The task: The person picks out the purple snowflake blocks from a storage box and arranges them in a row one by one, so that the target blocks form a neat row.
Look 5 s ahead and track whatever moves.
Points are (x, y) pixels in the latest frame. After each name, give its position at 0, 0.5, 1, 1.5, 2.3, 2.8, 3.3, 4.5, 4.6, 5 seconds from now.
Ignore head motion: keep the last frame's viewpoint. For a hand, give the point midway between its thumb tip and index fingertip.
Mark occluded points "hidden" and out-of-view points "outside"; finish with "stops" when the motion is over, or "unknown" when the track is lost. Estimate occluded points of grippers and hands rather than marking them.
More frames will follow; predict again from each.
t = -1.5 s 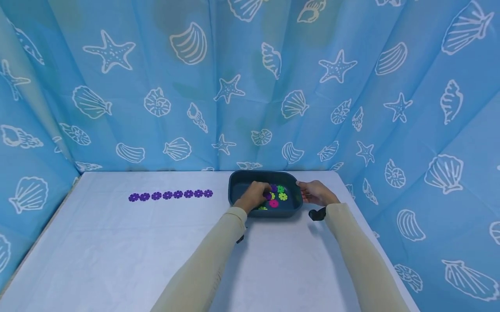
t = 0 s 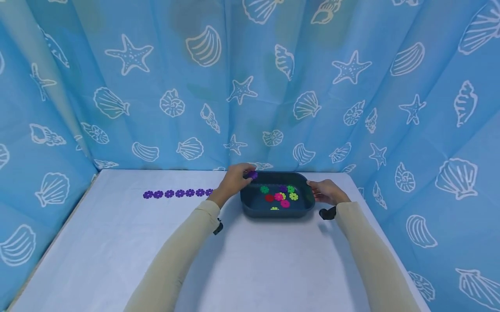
purple snowflake block: (252, 175) (211, 173) (154, 183) (134, 193) (135, 193) (136, 193) hidden (136, 194) stops
left hand: (258, 173) (218, 172) (164, 182) (144, 191) (144, 190) (145, 190) (169, 174) (250, 172) (260, 174) (283, 188)

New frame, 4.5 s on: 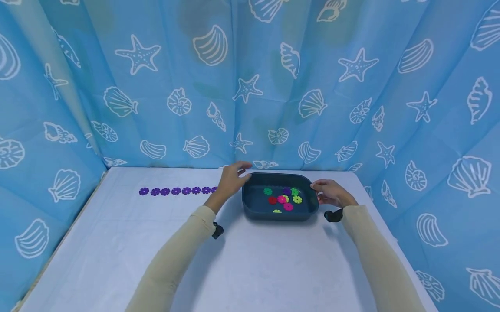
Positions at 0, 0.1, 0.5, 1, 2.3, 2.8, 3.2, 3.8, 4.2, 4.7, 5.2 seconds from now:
purple snowflake block: (286, 192) (286, 192) (286, 192) (288, 192) (290, 195) (285, 188) (263, 177) (202, 167) (160, 175) (131, 189) (132, 190)
left hand: (255, 170) (265, 173) (289, 186) (291, 191) (295, 197) (291, 187) (270, 176) (211, 166) (172, 173) (143, 187) (143, 188)

